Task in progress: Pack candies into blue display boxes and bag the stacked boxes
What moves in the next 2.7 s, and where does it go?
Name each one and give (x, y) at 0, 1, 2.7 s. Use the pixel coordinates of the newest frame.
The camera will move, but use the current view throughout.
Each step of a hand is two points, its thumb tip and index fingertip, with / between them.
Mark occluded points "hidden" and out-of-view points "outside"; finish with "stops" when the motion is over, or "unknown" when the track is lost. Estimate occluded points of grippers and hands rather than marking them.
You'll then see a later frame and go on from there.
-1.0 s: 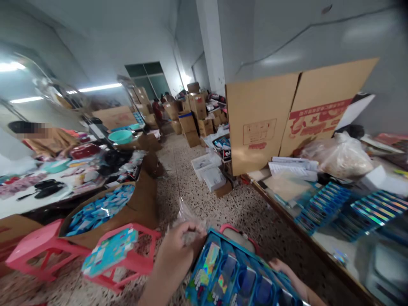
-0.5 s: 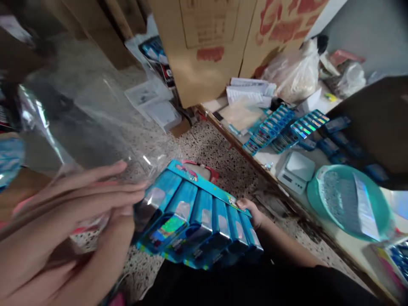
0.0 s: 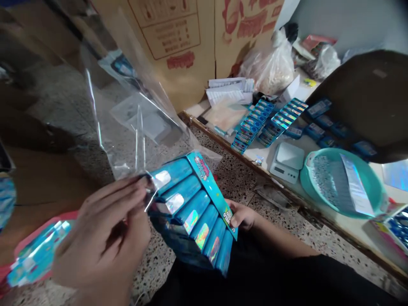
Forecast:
stack of blue candy display boxes: (191, 212) (203, 226) (204, 236)
right hand: (231, 227)/(207, 209) (220, 197)/(205, 180) (202, 193)/(196, 171)

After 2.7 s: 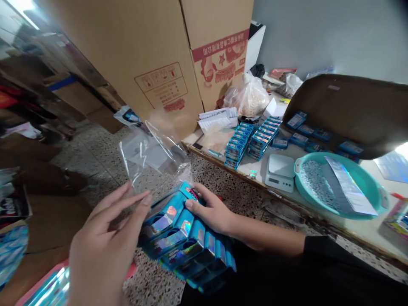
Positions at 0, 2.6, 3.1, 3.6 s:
stack of blue candy display boxes: (188, 242) (195, 209) (201, 201) (221, 157)
clear plastic bag: hidden (186, 180) (203, 181) (223, 148)
right hand: (184, 204)/(182, 188) (212, 194)/(207, 184) (211, 262)/(217, 193) (212, 198)/(233, 149)

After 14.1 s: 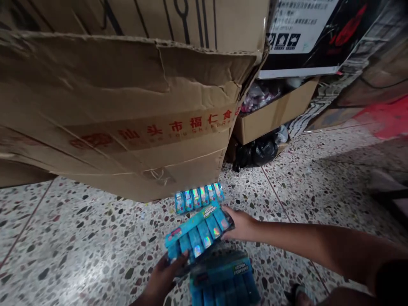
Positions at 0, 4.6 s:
stack of blue candy display boxes: (198, 235) (190, 173)
clear plastic bag: (200, 237) (192, 173)
bagged stack of blue candy boxes: (223, 281) outside
left hand: (184, 250)/(182, 251) outside
right hand: (222, 243)/(219, 208) (217, 290)/outside

